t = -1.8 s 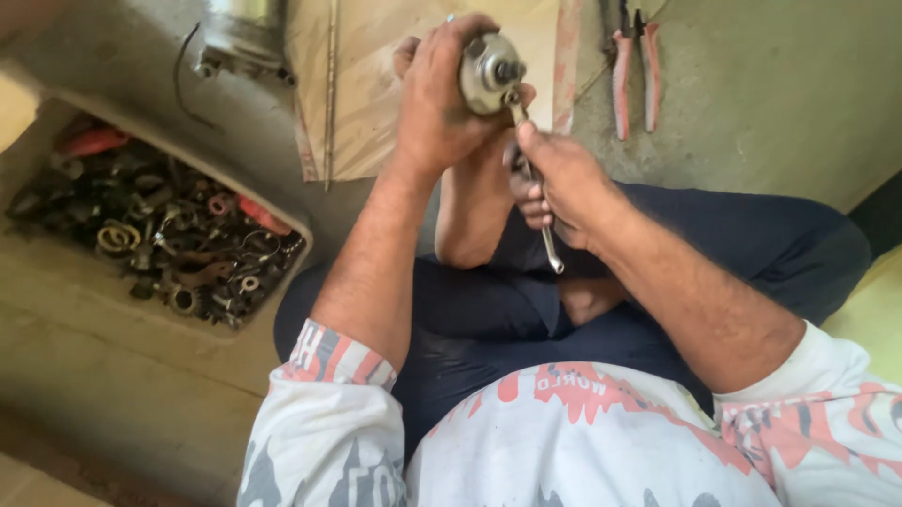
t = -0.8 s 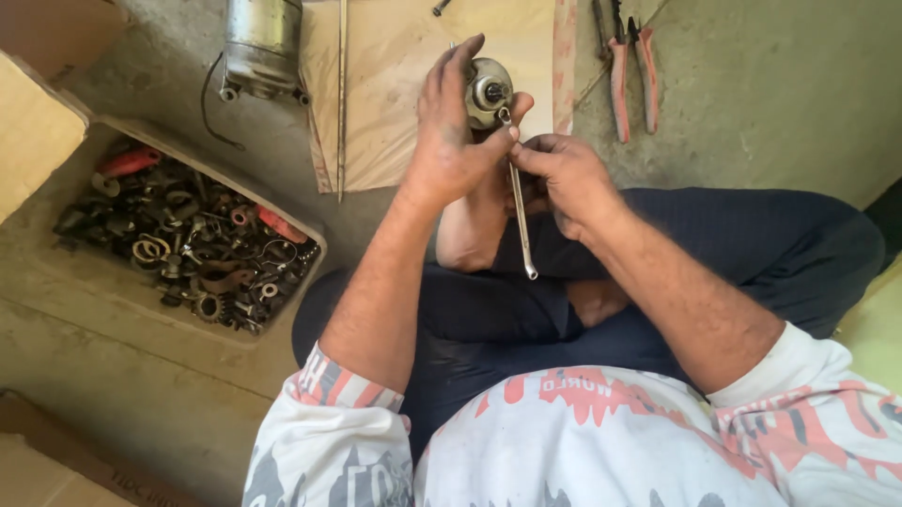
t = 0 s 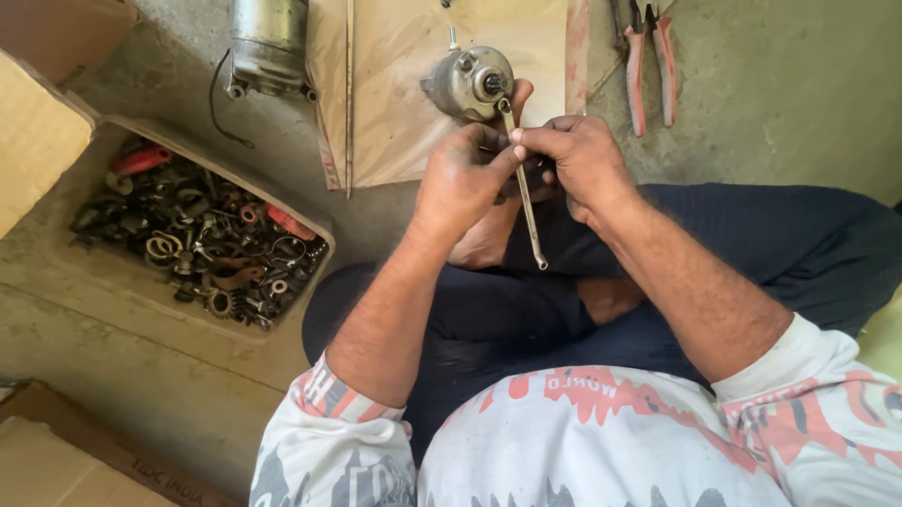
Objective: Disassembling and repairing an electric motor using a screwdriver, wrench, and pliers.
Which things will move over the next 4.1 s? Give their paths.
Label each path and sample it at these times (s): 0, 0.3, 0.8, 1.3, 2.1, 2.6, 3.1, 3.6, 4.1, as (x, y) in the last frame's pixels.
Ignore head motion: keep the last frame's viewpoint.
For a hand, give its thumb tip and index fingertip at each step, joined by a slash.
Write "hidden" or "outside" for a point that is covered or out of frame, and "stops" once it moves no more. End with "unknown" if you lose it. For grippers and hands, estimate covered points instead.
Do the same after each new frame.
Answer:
silver starter motor with splined shaft: (472, 83) (472, 83) (472, 83) (472, 83) (472, 83) (491, 74) (485, 72) (479, 71) (485, 64)
silver ring wrench: (524, 186) (521, 183) (518, 190) (513, 187) (506, 191) (507, 184) (504, 185) (503, 183) (516, 180)
dark metal punch: (617, 21) (617, 21) (604, 17) (514, 91) (486, 94) (501, 84) (513, 81) (521, 81) (510, 87)
left hand: (521, 149)/(507, 148) (521, 140)/(512, 142) (518, 143)/(510, 148) (511, 136)/(505, 145) (496, 132)/(483, 125) (507, 102)/(511, 57) (509, 83)/(512, 63) (495, 98)/(506, 49) (490, 110)/(505, 25)
right hand: (519, 132)/(526, 153) (557, 92)/(554, 108) (617, 25)/(621, 3) (525, 97)/(533, 78) (509, 96)/(510, 82) (521, 88)/(517, 60) (516, 81)/(510, 55) (519, 78)/(520, 57) (523, 84)/(528, 68)

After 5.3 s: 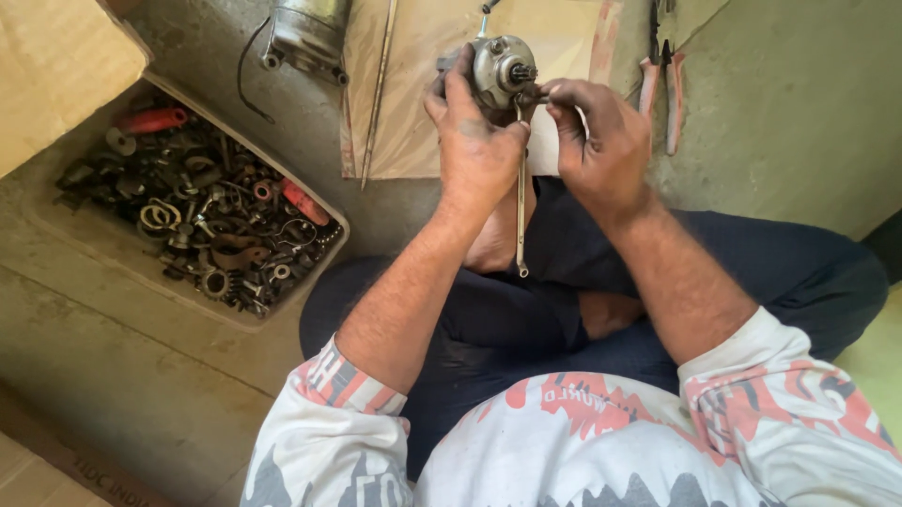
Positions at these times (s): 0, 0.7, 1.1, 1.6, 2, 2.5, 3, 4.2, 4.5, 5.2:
silver starter motor with splined shaft: (499, 75) (502, 71) (513, 57) (520, 70) hidden hidden hidden hidden hidden hidden
silver ring wrench: (521, 187) (523, 190) (528, 180) (531, 184) (533, 174) (533, 175) (533, 172) (530, 168) (520, 174) (520, 169)
pink-handled pliers: (664, 73) (664, 73) (664, 73) (664, 73) (664, 73) (664, 73) (665, 53) (799, 77) (659, 89) (894, 135)
dark metal punch: (544, 96) (536, 92) (539, 82) (543, 77) (551, 62) (557, 53) stops
left hand: (517, 123)/(463, 46) (521, 117)/(475, 18) (513, 96)/(539, 43) (535, 88)/(557, 43) (540, 70)/(558, 33) (536, 64)/(559, 38) (538, 59)/(560, 35) (536, 54)/(559, 30) (523, 69)/(547, 43) (531, 64)/(554, 33)
right hand: (549, 100)/(559, 86) (547, 99)/(550, 86) (553, 85)/(552, 71) (550, 80)/(552, 58) (559, 69)/(566, 42) (565, 87)/(591, 20) (638, 123)/(693, 33) (700, 132)/(734, 100) (632, 148)/(679, 68) (651, 153)/(692, 101)

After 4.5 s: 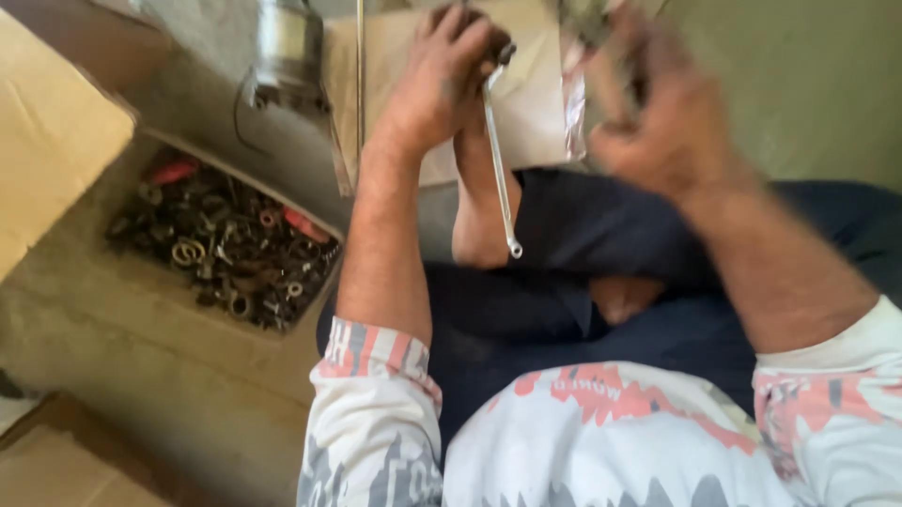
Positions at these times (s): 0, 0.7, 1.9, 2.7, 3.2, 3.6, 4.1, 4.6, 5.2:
silver starter motor with splined shaft: hidden hidden (484, 56) (458, 56) (444, 59) (445, 56) (442, 59) (450, 37) (470, 45)
silver ring wrench: (498, 165) (494, 160) hidden (418, 149) (418, 149) (418, 149) (418, 149) (418, 109) (456, 51)
pink-handled pliers: (606, 63) (863, 62) (630, 17) (620, 6) stops
dark metal punch: (505, 55) (504, 49) (490, 44) (416, 18) (395, 69) (400, 72) (387, 81) (361, 87) (394, 59)
left hand: (485, 70)/(500, 44) (490, 65)/(502, 33) (483, 76)/(494, 39) (406, 28)/outside (453, 105)/(415, 43) (452, 101)/(422, 51) (444, 112)/(403, 72) (423, 96)/(384, 100) (457, 38)/(426, 77)
right hand: (593, 122)/(617, 40) (627, 127)/(651, 69) (616, 74)/outside (505, 61)/(464, 13) (485, 83)/(440, 27) (469, 90)/(435, 9) (465, 88)/(430, 4) (488, 71)/outside (507, 54)/outside

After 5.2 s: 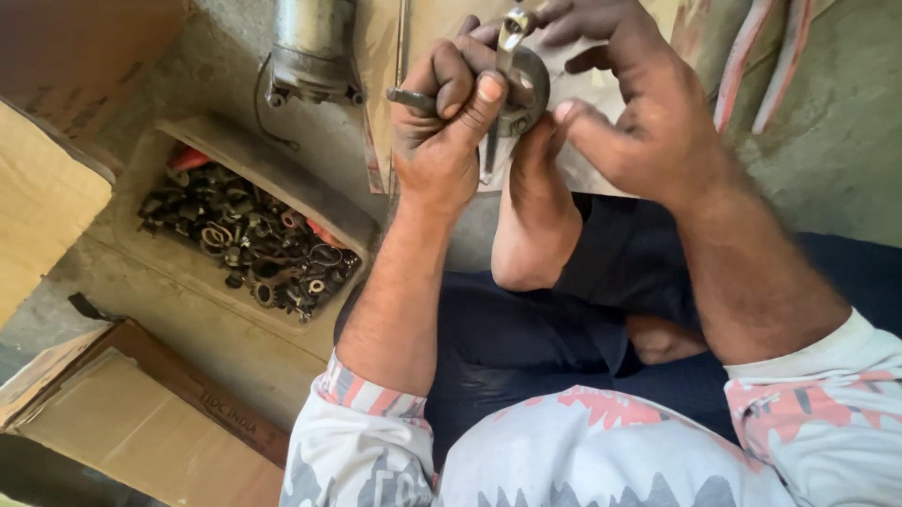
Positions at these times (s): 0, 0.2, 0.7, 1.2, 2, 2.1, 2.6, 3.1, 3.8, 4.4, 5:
silver starter motor with splined shaft: (519, 90) (520, 69) (500, 72) (501, 74) (492, 77) (490, 78) (495, 84) (490, 87) (482, 91) (482, 93) (479, 100)
silver ring wrench: (500, 92) (493, 107) (682, 103) (526, 213) (510, 216) (517, 213) (522, 216) (521, 216) (506, 220) (512, 221) (529, 218)
dark metal punch: (417, 101) (404, 111) (414, 35) (429, 18) (434, 36) (433, 33) (443, 31) (440, 28) (431, 36) (437, 31) (438, 33)
left hand: (502, 81)/(457, 123) (489, 77)/(452, 125) (467, 15)/(471, 12) (474, 18)/(468, 34) (471, 30)/(491, 22) (468, 33)/(486, 23) (476, 47)/(495, 32) (468, 46)/(491, 38) (459, 51)/(481, 41) (461, 50)/(480, 46) (460, 56)/(479, 53)
right hand: (569, 100)/(567, 16) (487, 160)/(541, 80) outside/(671, 45) (523, 183)/(504, 189) (519, 167)/(498, 198) (519, 161)/(502, 197) (530, 150)/(520, 203) (521, 153)/(519, 204) (507, 151)/(497, 197) (510, 149)/(510, 202) (511, 150)/(521, 203)

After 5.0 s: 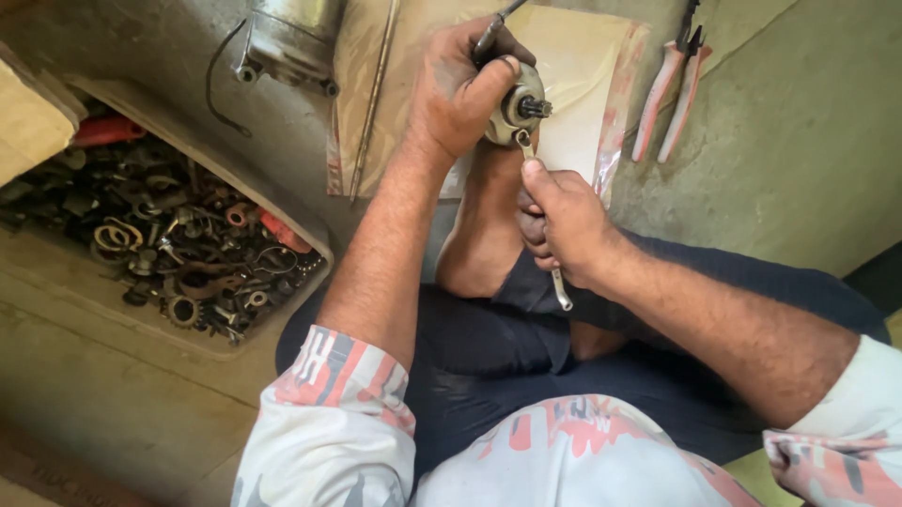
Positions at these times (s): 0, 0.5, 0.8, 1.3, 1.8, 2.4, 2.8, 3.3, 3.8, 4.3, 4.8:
silver starter motor with splined shaft: (516, 104) (513, 106) (515, 106) (501, 103) (472, 53) (558, 84) (532, 54) (538, 42) (544, 32) outside (558, 11)
silver ring wrench: (544, 220) (553, 215) (562, 212) (529, 133) (566, 81) (709, 101) (676, 35) (665, 1) (666, 11) (650, 37) (634, 77)
dark metal punch: (488, 38) (481, 41) (484, 42) (462, 51) outside (507, 36) (476, 20) (480, 23) outside outside outside
left hand: (509, 61)/(520, 63) (501, 62)/(515, 62) (504, 65)/(516, 65) (482, 54)/(494, 52) (457, 6)/(471, 7) (541, 11)/outside outside/(477, 12) outside outside outside outside
right hand: (534, 155)/(538, 205) (532, 155)/(549, 205) (536, 156)/(557, 206) (526, 125)/(564, 149) (571, 90)/(559, 100) (717, 46)/(695, 75) (649, 62)/(661, 35) (632, 28)/outside (639, 38)/(651, 16) (648, 8)/(632, 5) (640, 26)/(610, 26)

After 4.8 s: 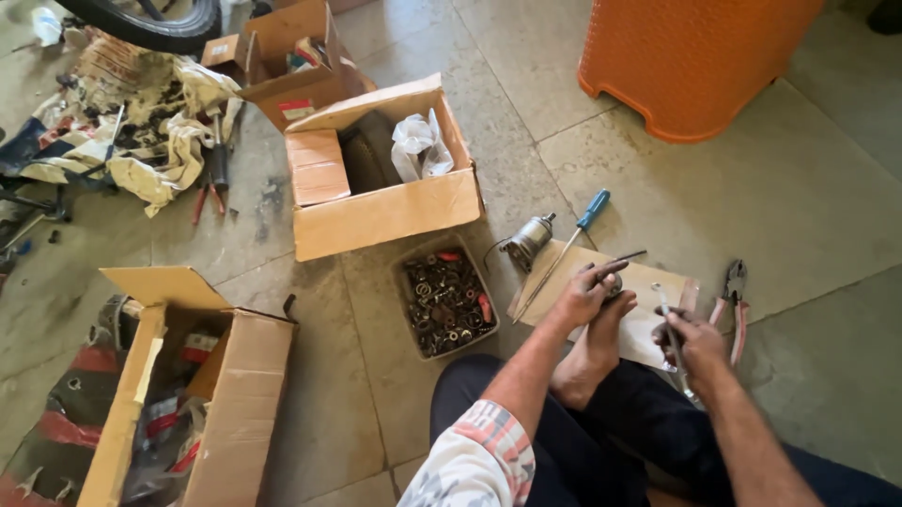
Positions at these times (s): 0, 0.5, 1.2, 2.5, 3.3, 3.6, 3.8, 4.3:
silver starter motor with splined shaft: (607, 286) (612, 301) (622, 318) (628, 315) (633, 319) (631, 325) stops
silver ring wrench: (674, 342) (661, 358) (633, 381) (620, 380) stops
pink-handled pliers: (731, 304) (731, 304) (731, 304) (731, 304) (731, 304) (731, 304) (731, 304) (748, 332)
dark metal punch: (609, 269) (609, 282) (618, 299) (630, 287) (649, 312) (646, 320) stops
left hand: (612, 279)/(623, 263) (606, 295)/(614, 286) (618, 297)/(632, 300) (625, 288)/(637, 290) (644, 319)/(656, 310) (642, 325)/(652, 318) (640, 330)/(650, 324) (640, 329)/(648, 325)
right hand: (672, 316)/(659, 314) (670, 343)/(663, 334) (636, 360)/(625, 363) (627, 358)/(617, 366) (630, 360)/(618, 366) (631, 360)/(619, 365) (629, 360)/(616, 363) (719, 343)/(754, 347)

